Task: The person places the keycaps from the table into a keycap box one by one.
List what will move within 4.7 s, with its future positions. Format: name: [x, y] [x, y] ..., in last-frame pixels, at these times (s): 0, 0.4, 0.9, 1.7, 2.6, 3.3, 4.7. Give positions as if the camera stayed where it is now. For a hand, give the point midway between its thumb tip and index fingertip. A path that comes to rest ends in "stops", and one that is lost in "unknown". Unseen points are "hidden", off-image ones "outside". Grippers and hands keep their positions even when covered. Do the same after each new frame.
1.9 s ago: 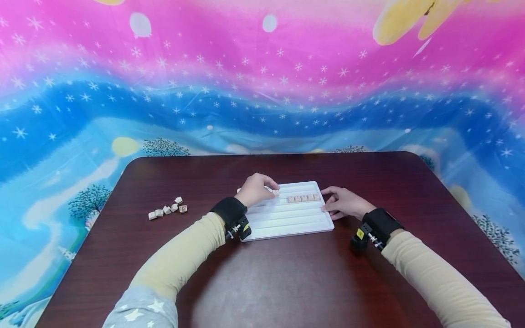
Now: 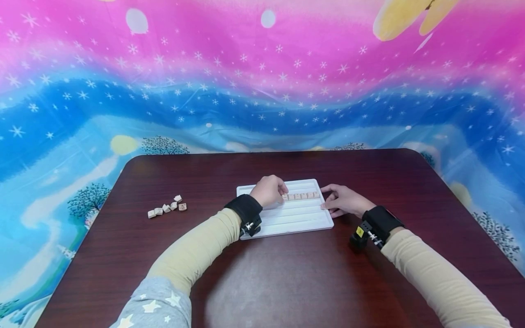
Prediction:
beige keycap: [152, 214] [152, 214] [152, 214] [152, 214] [152, 214] [151, 213] [189, 189]
left hand: [288, 199] [287, 198] [283, 192] [251, 179] [164, 203] [156, 214] [192, 189]

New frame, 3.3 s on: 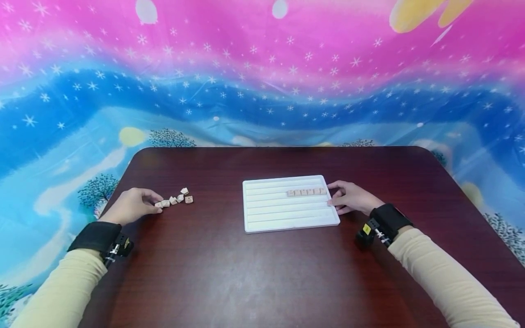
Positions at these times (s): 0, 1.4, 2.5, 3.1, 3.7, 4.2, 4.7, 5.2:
beige keycap: [158, 206] [196, 182] [259, 183] [274, 188] [282, 191] stops
left hand: [163, 207] [199, 183] [263, 184] [278, 189] [285, 192] [288, 196] stops

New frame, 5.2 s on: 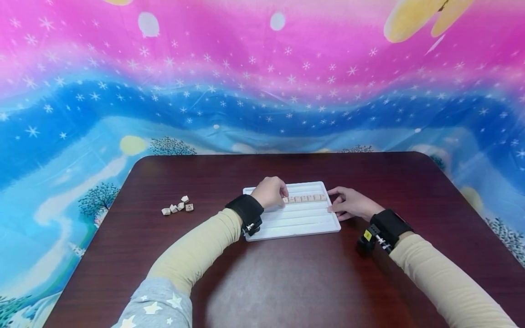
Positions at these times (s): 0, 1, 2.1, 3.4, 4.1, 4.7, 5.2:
beige keycap: [166, 211] [166, 211] [166, 211] [166, 210] [168, 199] [194, 192] [214, 188]
left hand: [289, 202] [267, 189] [190, 192] [172, 213] [174, 200] [200, 194] [219, 189]

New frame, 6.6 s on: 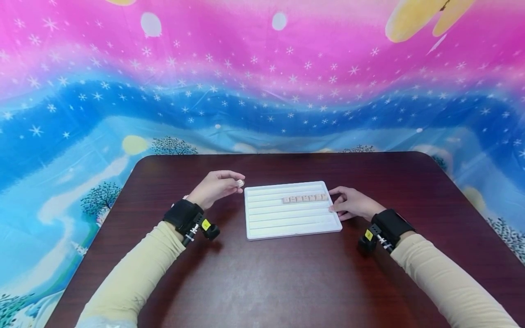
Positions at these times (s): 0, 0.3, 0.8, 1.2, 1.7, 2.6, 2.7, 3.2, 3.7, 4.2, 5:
beige keycap: [240, 183] [243, 184] [256, 187] [266, 190] [275, 194] [279, 200] stops
left hand: [244, 181] [248, 185] [262, 188] [271, 191] [280, 197] [283, 203] [284, 203] [285, 203] [284, 202] [283, 197] [234, 186]

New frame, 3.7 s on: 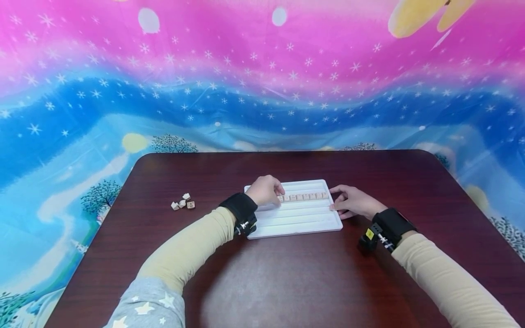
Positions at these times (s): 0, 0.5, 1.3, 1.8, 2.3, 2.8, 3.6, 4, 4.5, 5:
beige keycap: [191, 205] [191, 205] [191, 205] [191, 205] [192, 204] [193, 203] [201, 195] [211, 192] [218, 191] [226, 190]
left hand: [285, 201] [283, 195] [234, 184] [209, 195] [198, 203] [197, 204] [206, 196] [215, 192] [223, 190] [232, 191]

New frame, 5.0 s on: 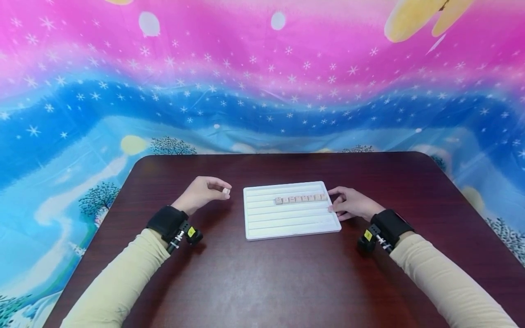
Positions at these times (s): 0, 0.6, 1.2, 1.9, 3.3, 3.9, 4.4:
beige keycap: [226, 191] [242, 188] [252, 188] [266, 192] [273, 200] stops
left hand: [231, 193] [247, 188] [258, 190] [272, 193] [276, 203] [276, 203] [274, 197]

